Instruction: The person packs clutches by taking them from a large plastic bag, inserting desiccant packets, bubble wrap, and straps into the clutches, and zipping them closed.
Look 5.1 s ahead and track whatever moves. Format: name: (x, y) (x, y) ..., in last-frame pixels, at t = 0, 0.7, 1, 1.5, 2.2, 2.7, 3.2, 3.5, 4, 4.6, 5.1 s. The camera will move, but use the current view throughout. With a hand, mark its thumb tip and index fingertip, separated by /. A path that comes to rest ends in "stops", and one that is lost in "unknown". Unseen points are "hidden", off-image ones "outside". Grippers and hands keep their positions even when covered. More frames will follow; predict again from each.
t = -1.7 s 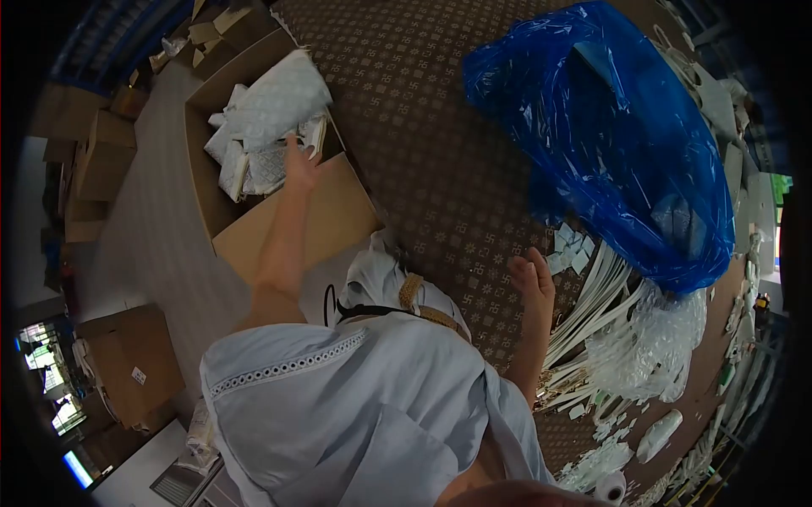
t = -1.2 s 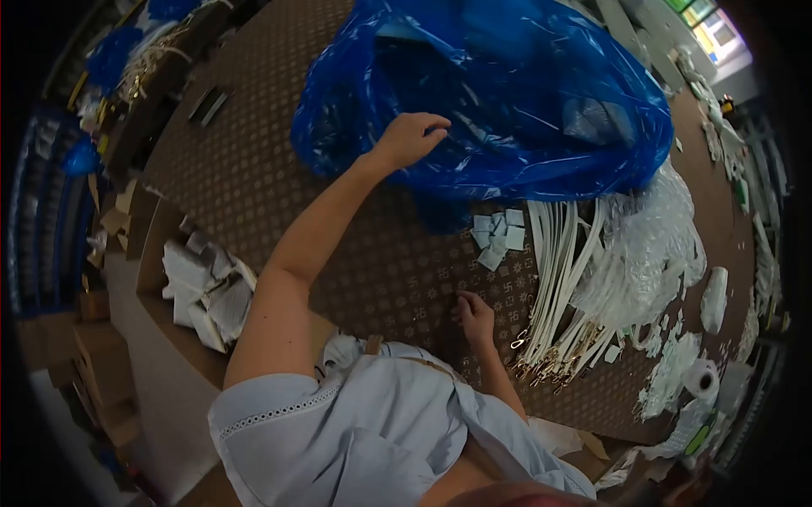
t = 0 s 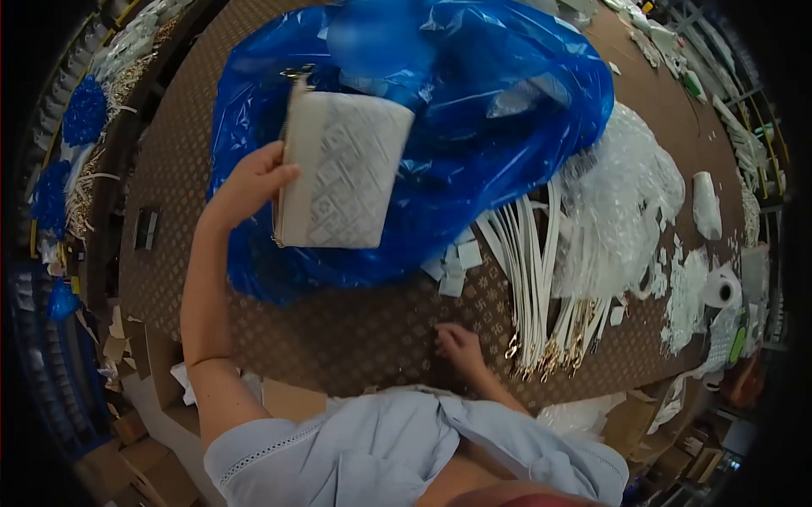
white patterned clutch: (343, 169) (430, 362) (434, 355) (437, 376) (441, 367) (432, 360) (455, 386) (448, 385) (434, 397) stops
clear bubble wrap sheet: (606, 222) (606, 222) (606, 222) (606, 222) (606, 222) (606, 222) (606, 222) (599, 234) (451, 272) (390, 280) (429, 300)
left hand: (297, 166)/(300, 166) (414, 409)/(429, 398) (431, 401)/(445, 390) (428, 421)/(452, 398) (423, 395)/(426, 388) (427, 392)/(429, 386) (435, 404)/(454, 381) (438, 411)/(450, 382) (418, 281)/(425, 257) (300, 319)/(298, 282) (403, 334)/(391, 295)
right hand: (445, 331)/(438, 328) (478, 356)/(480, 354) (481, 358)/(477, 352) (474, 279)/(474, 263) (453, 281)/(461, 263) (455, 381)/(453, 367) (482, 381)/(479, 355) (611, 250)/(630, 234) (501, 337)/(487, 327) (539, 311)/(483, 316) (466, 378)/(476, 339)

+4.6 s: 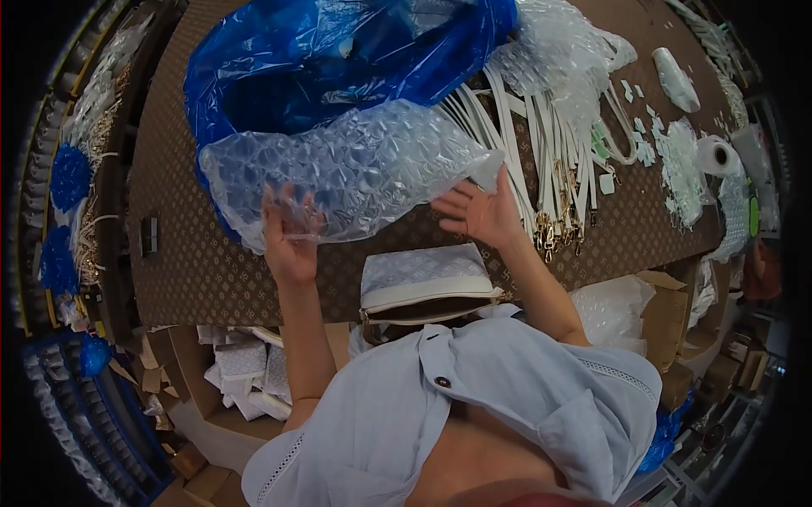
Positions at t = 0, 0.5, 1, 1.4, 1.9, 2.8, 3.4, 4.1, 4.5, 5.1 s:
white patterned clutch: (426, 283) (426, 283) (426, 283) (426, 283) (426, 283) (430, 253) (408, 208) (423, 258) (422, 264) (426, 223)
clear bubble wrap sheet: (346, 172) (371, 162) (399, 145) (384, 178) (399, 200) (448, 144) (448, 151) (523, 134) (517, 146) (387, 238)
left hand: (266, 211)/(264, 188) (352, 193)/(337, 166) (387, 198)/(381, 162) (372, 187)/(364, 151) (359, 152)/(363, 142) (385, 258)/(390, 238) (410, 216)/(395, 182) (423, 280)/(427, 266) (414, 293)/(422, 284) (413, 263)/(418, 234)
right hand: (497, 163)/(445, 185) (406, 198)/(388, 141) (387, 208)/(386, 144) (398, 210)/(392, 137) (448, 173)/(444, 117) (482, 184)/(487, 170) (495, 178)/(490, 173) (555, 166)/(541, 157) (550, 170)/(542, 158) (454, 255)/(443, 234)

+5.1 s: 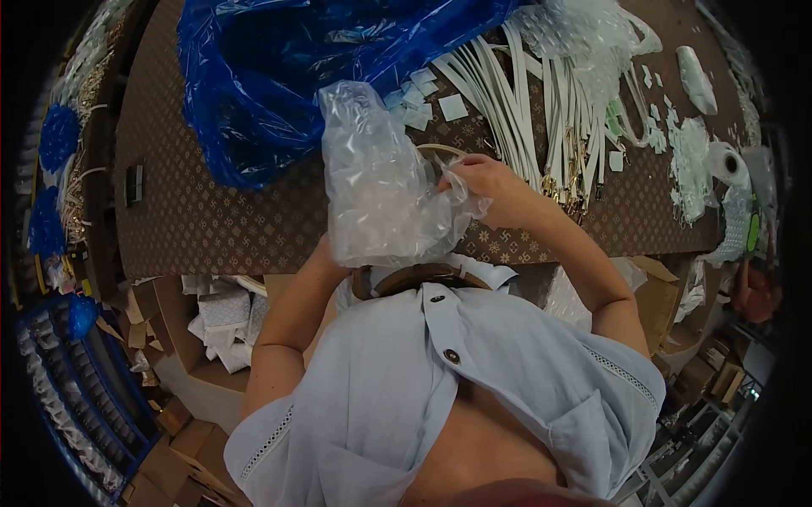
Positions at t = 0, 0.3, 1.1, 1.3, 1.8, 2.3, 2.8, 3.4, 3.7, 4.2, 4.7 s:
white patterned clutch: (429, 171) (422, 176) (402, 189) (391, 191) (458, 180) (438, 191) (453, 193) (453, 186) (452, 192) (459, 187) (454, 196)
clear bubble wrap sheet: (386, 184) (368, 185) (420, 176) (417, 173) (404, 174) (428, 201) (455, 195) (455, 195) (455, 195) (455, 195) hidden
left hand: (413, 213)/(420, 181) (397, 206)/(393, 159) (401, 233)/(400, 218) (397, 229)/(393, 215) (430, 208)/(440, 187) (411, 219)/(415, 219) (423, 222)/(422, 218) (478, 198)/(484, 186) (487, 195)/(491, 184) (433, 164)/(439, 144) (403, 164)/(412, 160)
right hand: (457, 208)/(448, 185) (490, 236)/(455, 121) (399, 209)/(381, 189) (417, 222)/(394, 200) (458, 215)/(429, 172) (437, 207)/(422, 196) (472, 174)/(460, 148) (503, 161)/(485, 154) (502, 165)/(485, 158) (496, 177)/(492, 161) (416, 198)/(419, 195)

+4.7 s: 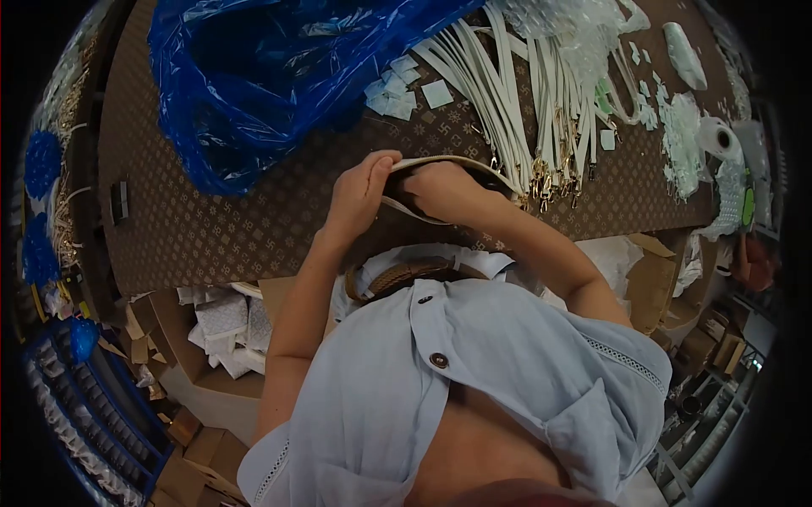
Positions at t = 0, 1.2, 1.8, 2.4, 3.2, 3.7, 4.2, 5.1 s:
white patterned clutch: (444, 189) (435, 212) (435, 212) (435, 212) (435, 212) (435, 212) (435, 212) (420, 172)
white strap with gold clasps: hidden (424, 139) (417, 157) (450, 194) (453, 145) (386, 132) (424, 123) (447, 152)
left hand: (389, 159)/(398, 154) (406, 114)/(409, 80) (288, 94)/(318, 77) (411, 161)/(417, 170) (423, 176)/(434, 198) (339, 100)/(364, 87) (358, 143)/(390, 128) (407, 189)/(411, 162)
right hand: (405, 192)/(408, 189) (456, 212)/(441, 203) (499, 215)/(472, 206) (456, 199)/(439, 168) (491, 135)/(473, 117) (412, 161)/(413, 128) (447, 148)/(450, 110) (469, 179)/(459, 143)

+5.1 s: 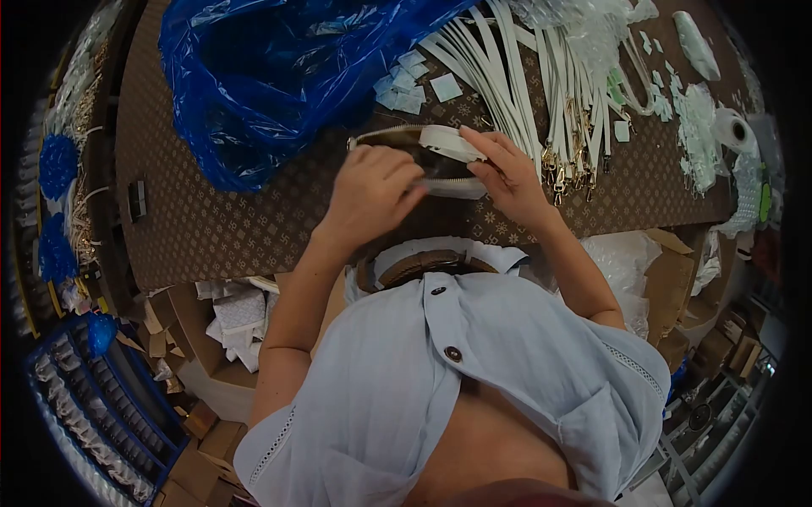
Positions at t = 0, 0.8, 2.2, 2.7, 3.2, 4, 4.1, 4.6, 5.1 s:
white patterned clutch: (420, 162) (421, 177) (417, 173) (407, 168) (398, 177) (391, 179) (388, 179) (397, 176) (369, 157)
white strap with gold clasps: (450, 143) (453, 151) (423, 177) hidden hidden hidden hidden hidden hidden
left hand: (413, 181)/(415, 154) (437, 218)/(426, 187) (366, 165)/(368, 154) (399, 151)/(384, 121) (386, 124)/(374, 88) (395, 77)/(413, 95) (403, 81)/(420, 96) (389, 73)/(409, 78) (326, 71)/(352, 76)
right hand: (474, 170)/(461, 133) (473, 172)/(468, 133) (460, 227)/(470, 211) (441, 169)/(443, 134) (379, 86)/(386, 72) (402, 98)/(406, 82) (402, 100)/(410, 78) (402, 87)/(400, 71) (404, 223)/(397, 219)

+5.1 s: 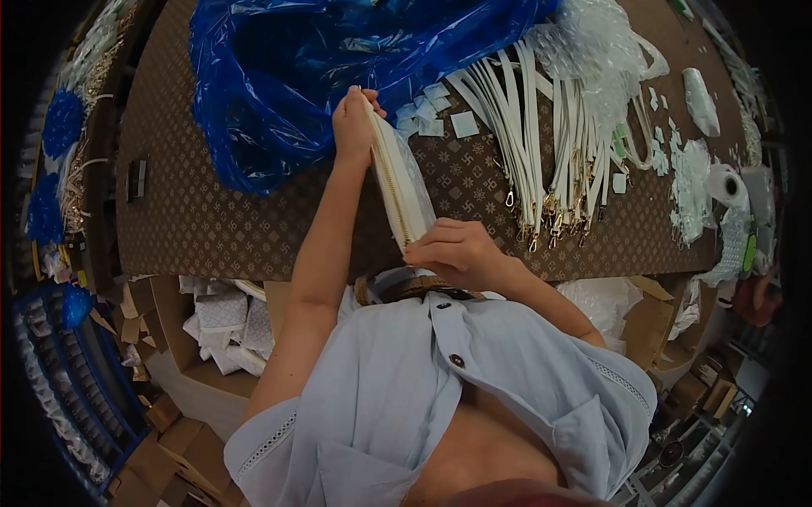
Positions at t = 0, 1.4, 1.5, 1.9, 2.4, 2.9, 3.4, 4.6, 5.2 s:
white patterned clutch: (401, 185) (430, 160) (424, 165) (395, 176) (388, 178) (357, 212) (211, 303) (188, 369) (188, 369)
left hand: (362, 90)/(384, 100) (338, 116)/(354, 102) (340, 130)/(363, 114) (381, 159)/(415, 143) (395, 151)/(433, 143) (311, 187)/(343, 161) (210, 335)/(214, 312) (198, 455)/(275, 489) (174, 411)/(282, 438)
right hand: (420, 251)/(415, 247) (438, 182)/(439, 150) (468, 181)/(457, 151) (637, 172)/(690, 98) (549, 122)/(545, 55) (409, 182)/(409, 155) (368, 233)/(359, 212) (411, 232)/(406, 215) (415, 228)/(412, 211)

